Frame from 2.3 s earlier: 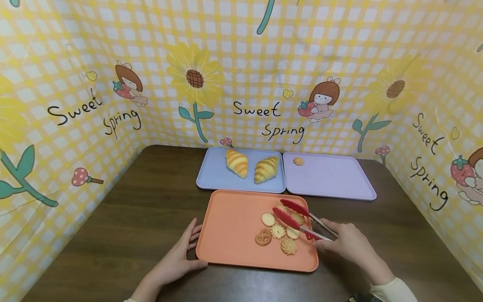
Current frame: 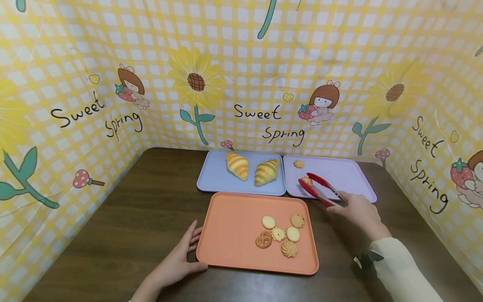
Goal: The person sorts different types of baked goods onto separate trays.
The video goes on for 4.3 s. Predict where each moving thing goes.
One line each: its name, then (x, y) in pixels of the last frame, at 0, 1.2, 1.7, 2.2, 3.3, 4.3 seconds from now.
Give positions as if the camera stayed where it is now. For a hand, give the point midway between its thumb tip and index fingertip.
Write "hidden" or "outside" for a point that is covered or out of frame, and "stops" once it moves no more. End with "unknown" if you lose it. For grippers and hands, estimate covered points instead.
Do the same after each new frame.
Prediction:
red-tipped metal tongs: (323, 190) (327, 175) (327, 177) (329, 178) (322, 188) (318, 220)
small golden swirl cookie: (306, 180) (315, 167) stops
right hand: (321, 199) (324, 183) (322, 188) (324, 187) (323, 197) (325, 226)

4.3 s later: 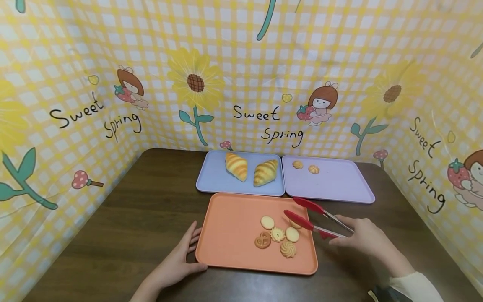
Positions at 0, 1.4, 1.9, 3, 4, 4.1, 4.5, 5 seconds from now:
red-tipped metal tongs: (317, 221) (321, 225) (318, 228) (310, 229) (306, 231) (306, 231) (305, 231) (314, 232)
right hand: (324, 226) (326, 231) (323, 233) (314, 238) (311, 241) (310, 241) (309, 241) (319, 240)

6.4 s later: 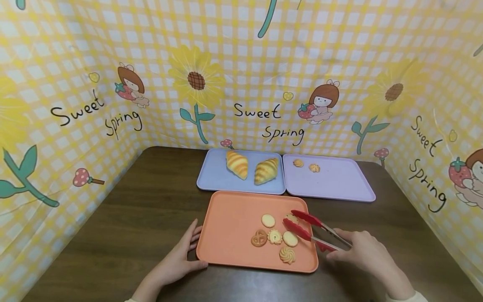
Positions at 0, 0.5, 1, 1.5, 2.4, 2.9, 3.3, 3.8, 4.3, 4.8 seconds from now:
red-tipped metal tongs: (315, 231) (315, 219) (320, 203) (330, 186) (346, 180) (347, 180) (343, 178) (322, 191) (299, 224) (286, 242)
round speckled brown cookie: (292, 219) (291, 207) (299, 190) (314, 175) (335, 170) stops
right hand: (320, 241) (319, 229) (323, 213) (330, 197) (344, 188) (345, 189) (342, 187) (325, 202) (306, 231) (293, 247)

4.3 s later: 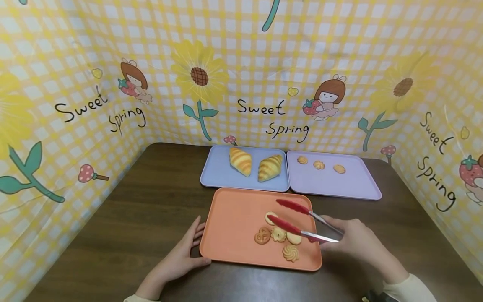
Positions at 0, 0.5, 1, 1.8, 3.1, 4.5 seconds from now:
red-tipped metal tongs: (303, 222) (290, 240) (289, 241) (289, 242) (304, 204) (320, 186)
brown pretzel-shaped cookie: (263, 236) (263, 236) (263, 236) (262, 234) (280, 192) (302, 175)
right hand: (310, 229) (297, 246) (297, 248) (296, 247) (310, 214) (322, 196)

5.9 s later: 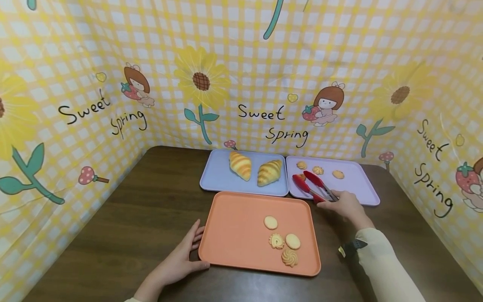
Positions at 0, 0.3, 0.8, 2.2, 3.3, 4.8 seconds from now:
red-tipped metal tongs: (314, 187) (315, 188) (318, 193) (297, 223) stops
right hand: (315, 196) (316, 198) (320, 202) (302, 233) stops

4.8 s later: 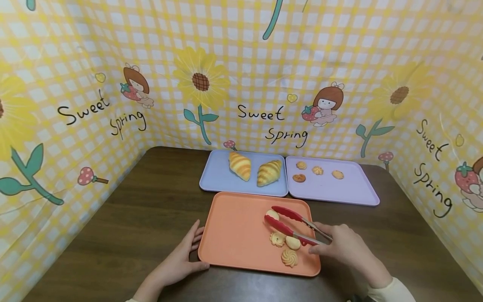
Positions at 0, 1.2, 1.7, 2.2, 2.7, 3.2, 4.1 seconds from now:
red-tipped metal tongs: (296, 226) (314, 202) (324, 195) (328, 191) stops
pale oval cookie: (272, 216) (293, 187) (305, 180) (313, 178) (316, 181) stops
right hand: (301, 235) (317, 212) (325, 205) (329, 201) (329, 202) (329, 203) (333, 206)

